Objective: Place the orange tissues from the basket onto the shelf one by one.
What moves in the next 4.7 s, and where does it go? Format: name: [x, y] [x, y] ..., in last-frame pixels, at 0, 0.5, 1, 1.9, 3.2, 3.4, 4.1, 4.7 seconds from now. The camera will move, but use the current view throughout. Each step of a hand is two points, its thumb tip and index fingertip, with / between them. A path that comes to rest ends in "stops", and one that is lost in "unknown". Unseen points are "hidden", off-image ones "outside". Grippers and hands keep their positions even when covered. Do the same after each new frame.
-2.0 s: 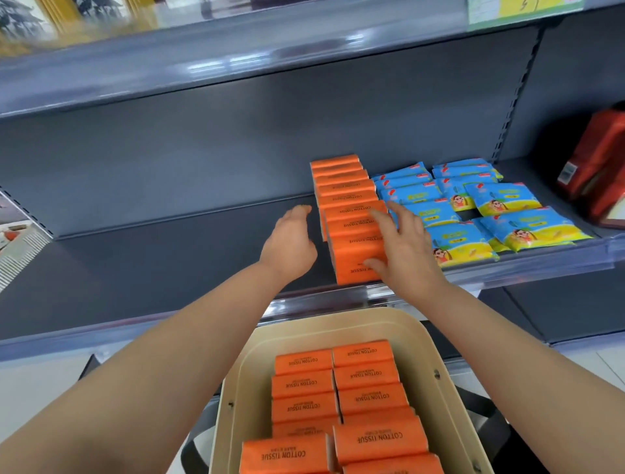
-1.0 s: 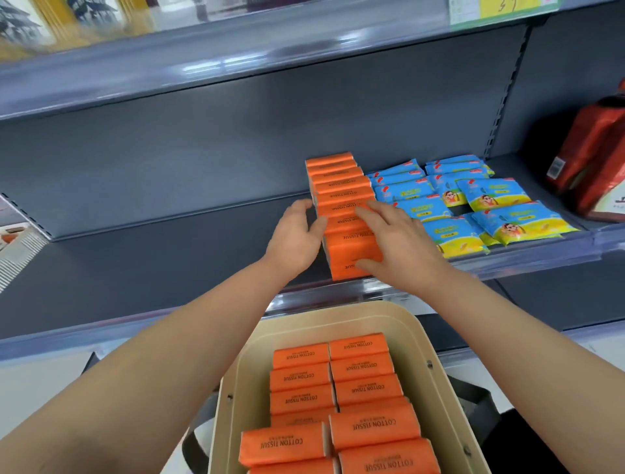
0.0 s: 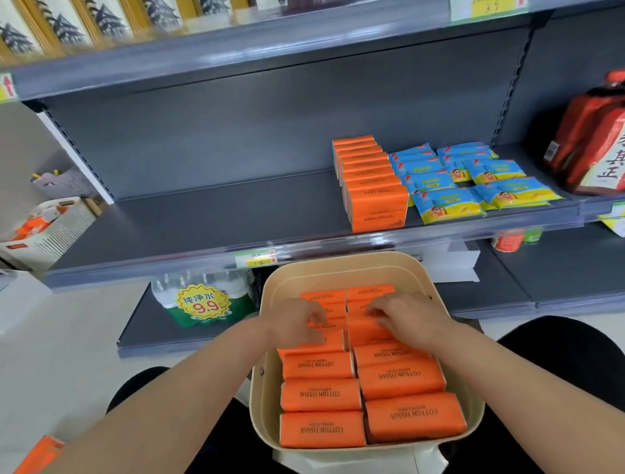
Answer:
orange tissue pack: [314, 341] [316, 336] [313, 254] [312, 178] [314, 150] stops
orange tissue pack: [376, 330] [375, 322] [375, 241] [368, 137] [301, 156] [314, 166] stops
left hand: [323, 336]/[325, 317] [320, 336]/[322, 319] [300, 248]/[302, 228] [299, 172]/[305, 160] [268, 155]/[272, 137] [294, 165]/[291, 152] [307, 165]/[296, 152] [307, 173]/[304, 160]
right hand: [372, 316]/[361, 306] [377, 315]/[369, 295] [386, 239]/[376, 214] [377, 128]/[367, 111] [306, 145]/[294, 134] [314, 158]/[304, 142] [345, 153]/[346, 147] [343, 167]/[341, 157]

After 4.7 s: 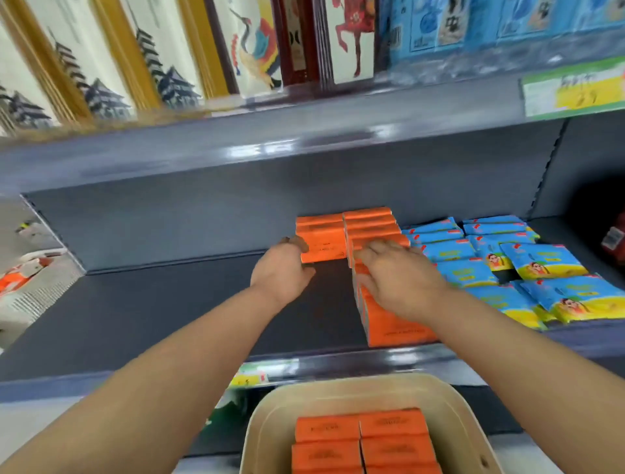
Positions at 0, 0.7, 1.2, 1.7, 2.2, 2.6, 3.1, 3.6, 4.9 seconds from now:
orange tissue pack: outside outside outside outside [294, 369] [309, 315] [323, 264] [327, 249] [321, 237]
orange tissue pack: outside outside outside outside [408, 366] [392, 275] [393, 273] [394, 272] [329, 263]
left hand: [310, 267]/[306, 248] outside outside outside [279, 367]/[278, 332] [296, 311]/[301, 286] [304, 258]/[309, 243] [304, 247]/[305, 230] [321, 267]/[297, 239]
right hand: [357, 271]/[354, 254] outside outside outside/[404, 466] [421, 373]/[404, 329] [403, 272]/[388, 239] [405, 267]/[390, 233] [403, 272]/[389, 238] [364, 275]/[359, 263]

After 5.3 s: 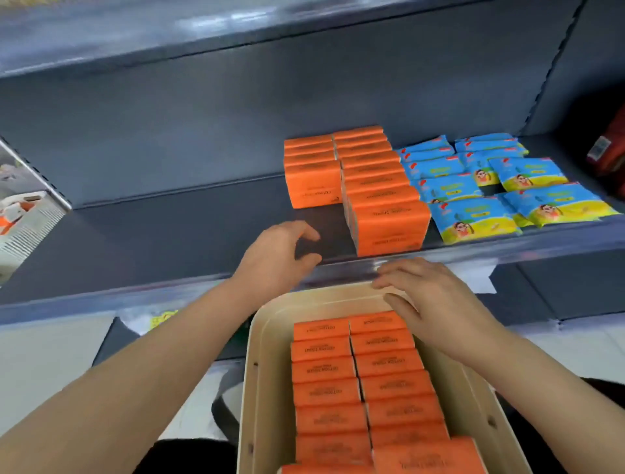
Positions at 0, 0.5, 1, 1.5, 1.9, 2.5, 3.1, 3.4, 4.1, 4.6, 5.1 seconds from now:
orange tissue pack: [325, 469] [325, 469] [332, 458] [331, 433] [309, 284] [316, 198] [311, 183] stops
orange tissue pack: [428, 457] [428, 457] [402, 405] [399, 383] [398, 314] [376, 313] [351, 303] [307, 206] [321, 208] [316, 193] [316, 193]
left hand: [318, 253]/[316, 233] [359, 472]/[359, 423] [351, 457]/[358, 428] [330, 442]/[335, 397] [295, 288]/[294, 258] [303, 196]/[305, 173] [270, 204]/[275, 177] [249, 197]/[252, 169] [276, 226]/[269, 198] [336, 395]/[343, 372] outside/[360, 459]
right hand: [388, 299]/[374, 290] outside/[394, 427] [405, 413]/[384, 373] [407, 388]/[386, 350] [416, 324]/[397, 287] [392, 304]/[371, 275] [362, 301]/[341, 274] [307, 199]/[288, 176] [331, 225]/[316, 198] [397, 467]/[383, 422] outside/[393, 456]

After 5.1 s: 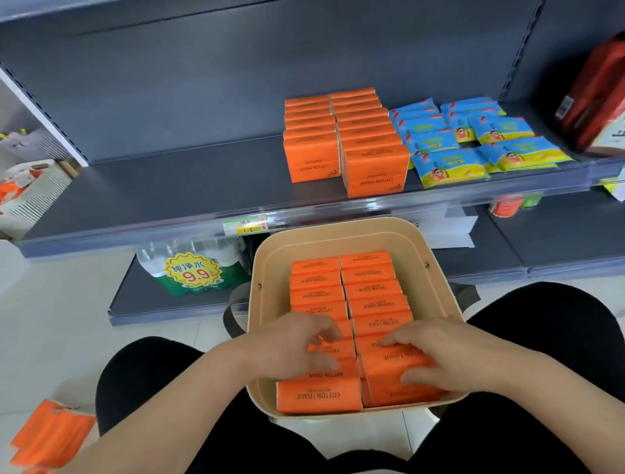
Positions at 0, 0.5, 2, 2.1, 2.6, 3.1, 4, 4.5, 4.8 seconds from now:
beige basket: [356, 321] [356, 321] [356, 321] [356, 321] [356, 321] [356, 321] [356, 321] [356, 321] [364, 333]
orange tissue pack: [318, 386] [324, 363] [314, 167] [312, 152] stops
orange tissue pack: [400, 373] [385, 336] [362, 247] [353, 243] [300, 172] [312, 179] stops
left hand: [340, 362]/[343, 336] [329, 368]/[332, 343] [293, 165]/[296, 136] [276, 166]/[283, 139] [251, 168]/[257, 145] [300, 184]/[268, 146] [311, 186]/[269, 146] [269, 270]/[269, 242] [255, 288]/[262, 262]
right hand: [392, 373]/[369, 333] [387, 335]/[370, 297] [367, 253]/[355, 225] [360, 245]/[348, 218] [302, 170]/[291, 148] [340, 190]/[354, 138] [347, 195]/[355, 147] [393, 283]/[396, 251] [393, 280]/[391, 259]

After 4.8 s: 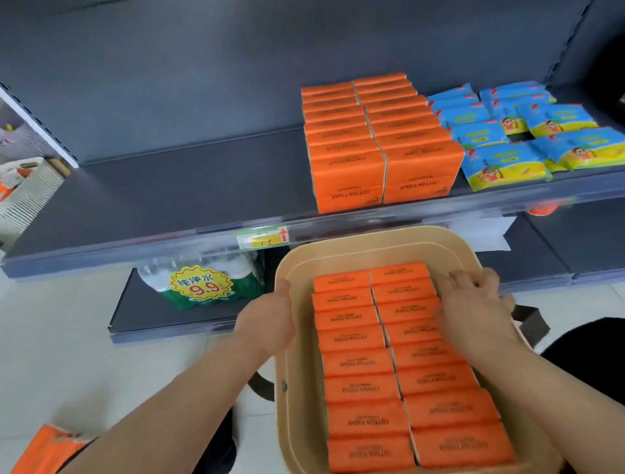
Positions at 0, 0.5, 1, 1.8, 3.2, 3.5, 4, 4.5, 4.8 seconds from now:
beige basket: [400, 357] [316, 365] [267, 367] [259, 292] stops
orange tissue pack: [343, 299] [269, 309] [212, 320] [215, 318] [220, 316] [210, 308] [211, 328] [174, 234] [186, 183]
orange tissue pack: [403, 290] [324, 303] [263, 316] [266, 314] [261, 316] [257, 316] [259, 324] [256, 246] [245, 181]
orange tissue pack: [408, 310] [327, 323] [272, 330] [278, 328] stops
left hand: [278, 312]/[284, 280] [197, 320]/[209, 291] [133, 333]/[151, 301] [196, 345]/[206, 330] [202, 307]/[214, 308] [188, 296]/[202, 291] [200, 336]/[213, 300] [166, 240]/[159, 209] [172, 185]/[171, 164]
right hand: [443, 303]/[437, 276] [347, 316]/[349, 301] [289, 326]/[291, 302] [286, 310]/[276, 298] [255, 324]/[252, 292] [269, 320]/[252, 286] [268, 326]/[254, 292] [275, 255]/[259, 217] [273, 193]/[246, 159]

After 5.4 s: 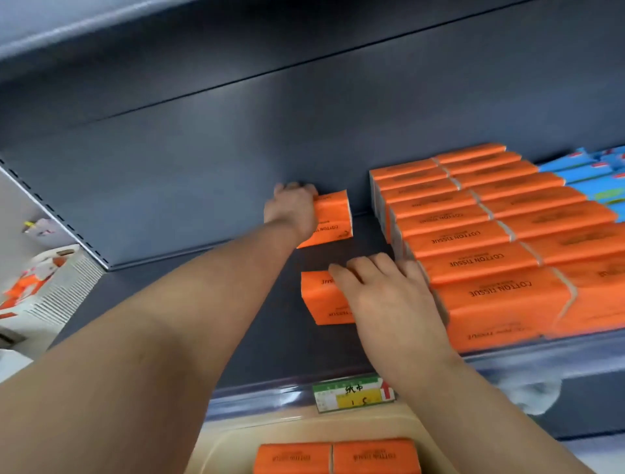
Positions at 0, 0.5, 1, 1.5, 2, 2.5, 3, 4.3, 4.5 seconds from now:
orange tissue pack: [324, 219] [347, 199] [335, 189] stops
orange tissue pack: [334, 296] [333, 295] [331, 270] [339, 212] [344, 216] stops
left hand: [305, 209]/[312, 192] [330, 194]/[325, 172] [272, 225]/[274, 201] [277, 226]/[279, 202] [268, 243]/[271, 215] outside outside outside outside
right hand: [366, 294]/[345, 275] [369, 291]/[343, 270] [356, 256]/[327, 233] [354, 196]/[337, 181] [351, 221]/[326, 191] outside outside outside outside

